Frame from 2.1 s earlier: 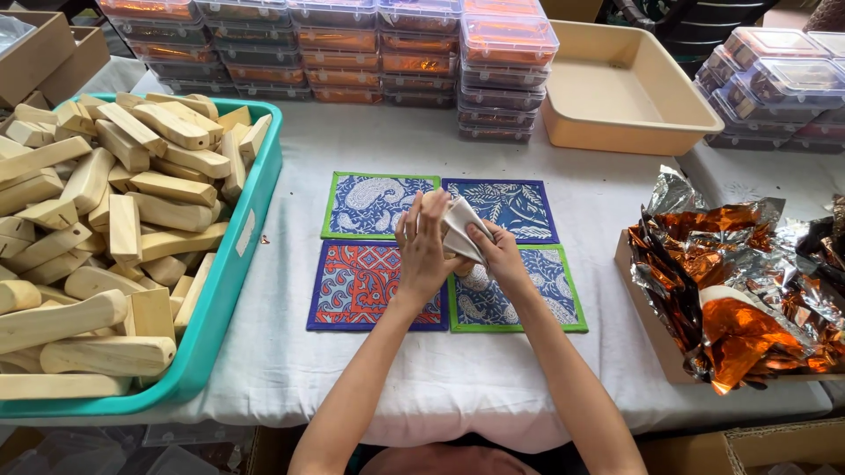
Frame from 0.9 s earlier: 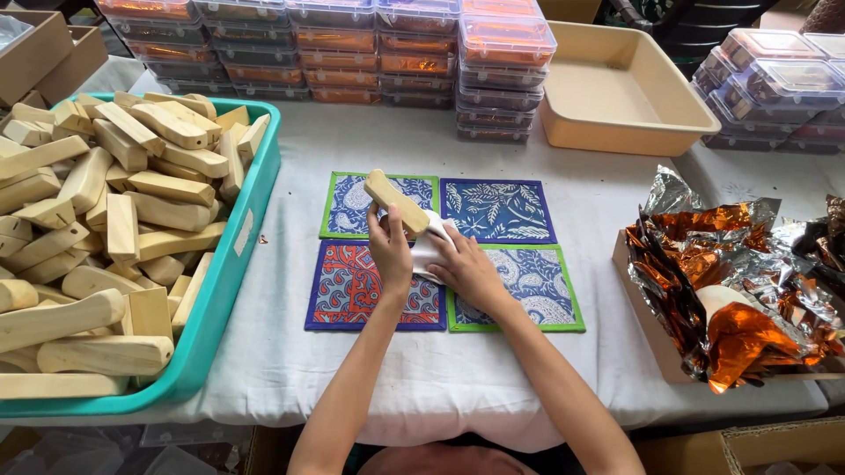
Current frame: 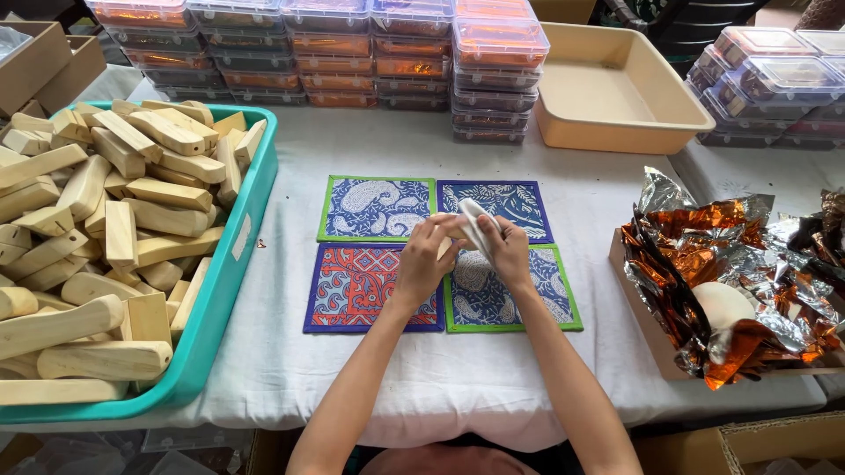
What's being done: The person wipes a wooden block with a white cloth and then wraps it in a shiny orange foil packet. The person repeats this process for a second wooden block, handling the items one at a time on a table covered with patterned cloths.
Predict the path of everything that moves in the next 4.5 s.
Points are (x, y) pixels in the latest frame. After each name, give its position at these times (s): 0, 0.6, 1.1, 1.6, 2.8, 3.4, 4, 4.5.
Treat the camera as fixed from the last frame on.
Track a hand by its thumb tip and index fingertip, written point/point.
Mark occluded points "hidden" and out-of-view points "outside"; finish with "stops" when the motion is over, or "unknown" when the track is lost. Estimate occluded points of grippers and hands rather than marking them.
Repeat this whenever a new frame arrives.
white wiping cloth: (478, 227) (481, 213) (483, 213) (474, 222) (466, 216) (292, 230) (296, 236) (296, 236)
pale wooden block: (463, 232) (470, 241) (477, 238) (448, 220) (488, 271) stops
left hand: (464, 246)/(461, 215) (481, 257)/(473, 226) (486, 267)/(473, 217) (468, 246)/(426, 191) (466, 235)/(452, 215) (295, 225)/(254, 236) (461, 258)/(449, 234) (433, 240)/(424, 226)
right hand: (482, 218)/(479, 236) (507, 210)/(487, 211) (508, 210)/(485, 205) (485, 217)/(472, 217) (484, 235)/(476, 211) (494, 212)/(502, 201) (480, 243)/(499, 231) (483, 236)/(502, 239)

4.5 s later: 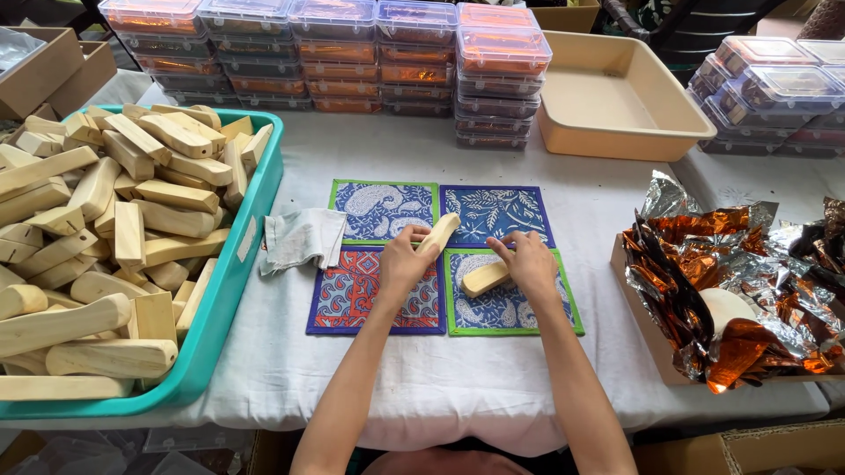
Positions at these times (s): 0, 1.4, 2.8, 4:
pale wooden block: (488, 276) (469, 247) stops
pale wooden block: (437, 237) (448, 221) (471, 238) (470, 243)
left hand: (436, 246)/(427, 232) (423, 223)/(432, 223) (445, 254)/(443, 222) (447, 256)/(450, 227)
right hand: (485, 242)/(504, 246) (520, 210)/(516, 203) (484, 259)/(482, 227) (479, 258)/(478, 220)

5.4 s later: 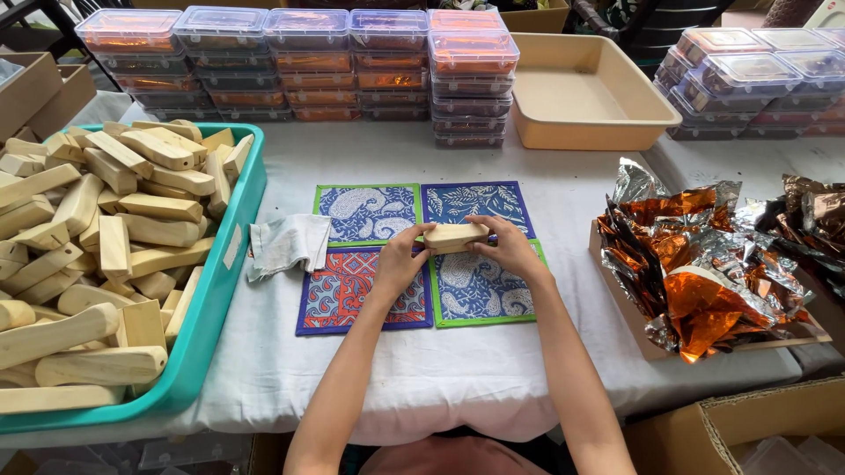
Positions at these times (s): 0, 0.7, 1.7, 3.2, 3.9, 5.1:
orange and silver foil sheet: hidden hidden hidden (665, 243) (695, 165) (451, 235)
left hand: (432, 252)/(433, 224) (433, 250)/(435, 221) (432, 252)/(429, 220) (431, 230)/(434, 220) (431, 231)/(434, 221) (432, 222)/(431, 226)
right hand: (468, 250)/(465, 219) (471, 252)/(465, 221) (472, 255)/(467, 221) (663, 264)/(658, 236) (738, 172)/(750, 173) (469, 219)/(474, 195)

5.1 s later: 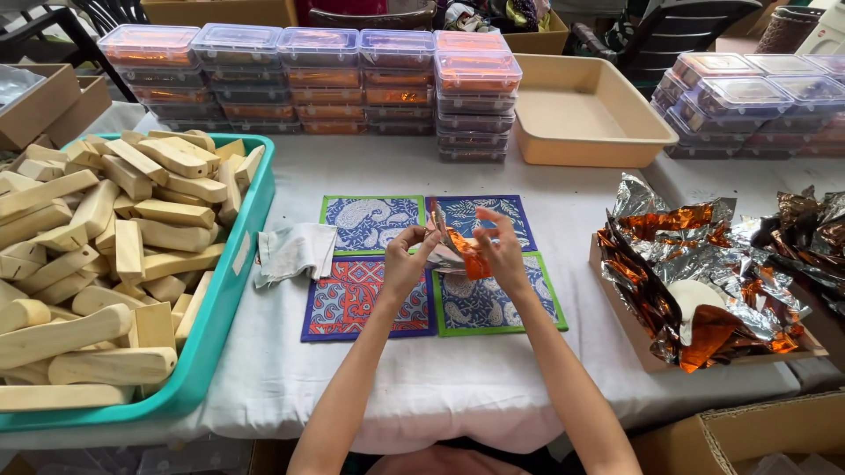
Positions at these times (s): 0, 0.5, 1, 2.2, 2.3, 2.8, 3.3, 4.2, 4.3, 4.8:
pale wooden block: (453, 264) (453, 264) (453, 264) hidden hidden (459, 257) (457, 259) (516, 221) (514, 214) (462, 257)
pale wooden block: hidden hidden (457, 252) hidden hidden (459, 245) (460, 247) (527, 214) (523, 207) (466, 247)
orange and silver foil sheet: (456, 247) (450, 226) (460, 220) (458, 222) (459, 220) (455, 211) (453, 225) (458, 245) (460, 245) (453, 247)
left hand: (437, 234)/(436, 237) (402, 220)/(406, 223) (401, 223)/(390, 202) (455, 265)/(455, 255) (454, 260)/(453, 255) (430, 238)/(424, 231) (424, 234)/(418, 228) (460, 269)/(465, 257) (460, 274)/(464, 258) (440, 252)/(413, 226)
right hand: (473, 232)/(478, 208) (501, 225)/(511, 203) (513, 218)/(530, 198) (473, 237)/(476, 212) (478, 235)/(483, 214) (486, 229)/(486, 213) (463, 270)/(467, 239) (517, 227)/(539, 211) (512, 222)/(534, 204) (467, 268)/(473, 240)

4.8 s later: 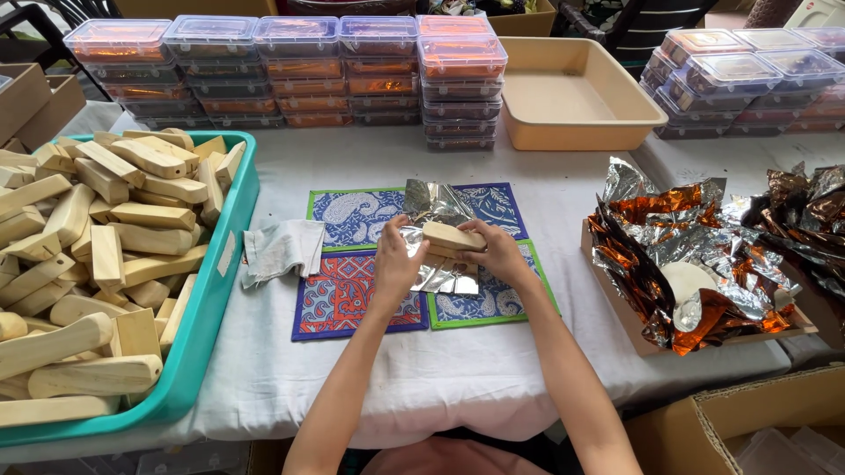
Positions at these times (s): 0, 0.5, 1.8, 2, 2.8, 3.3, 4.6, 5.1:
pale wooden block: (450, 247) (447, 253) (435, 255) (440, 254) (446, 251) (447, 249) stops
pale wooden block: (454, 236) (445, 244) (434, 246) (440, 242) (443, 240) stops
left hand: (429, 242)/(400, 217) (434, 248)/(425, 232) (428, 271)/(421, 238) (427, 283)/(408, 216) (436, 266)/(424, 220) (436, 265)/(425, 223) (439, 267)/(429, 229) (455, 287)/(447, 267)
right hand: (457, 258)/(461, 229) (473, 257)/(452, 234) (441, 275)/(436, 233) (447, 268)/(447, 232) (457, 263)/(452, 222) (468, 256)/(460, 212) (470, 255)/(459, 221) (470, 253)/(460, 220)

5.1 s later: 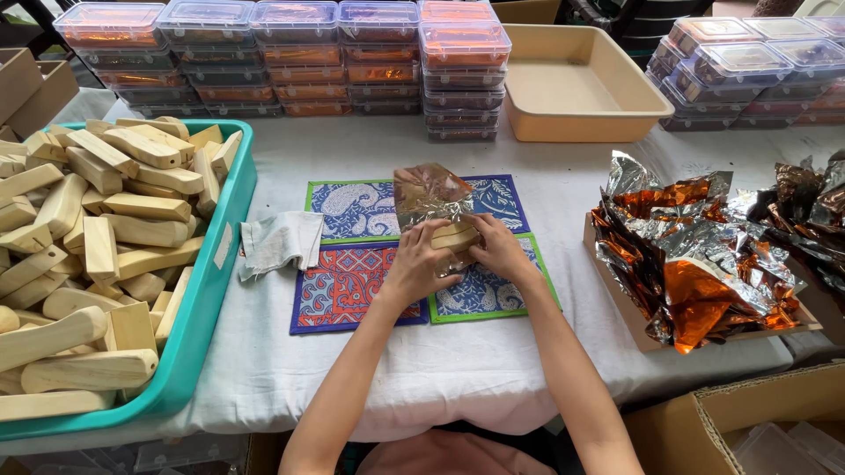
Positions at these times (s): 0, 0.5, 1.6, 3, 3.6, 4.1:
orange and silver foil sheet: (434, 218) (432, 217) (434, 213) (446, 226) stops
left hand: (456, 281)/(448, 261) (457, 276)/(445, 266) (449, 266)/(443, 260) (438, 248)/(430, 217) (432, 240)/(419, 211) (454, 264)/(443, 244)
right hand: (471, 247)/(462, 213) (470, 247)/(460, 211) (457, 265)/(458, 209) (468, 243)/(470, 233) (470, 231)/(476, 238) (471, 230)/(476, 235)

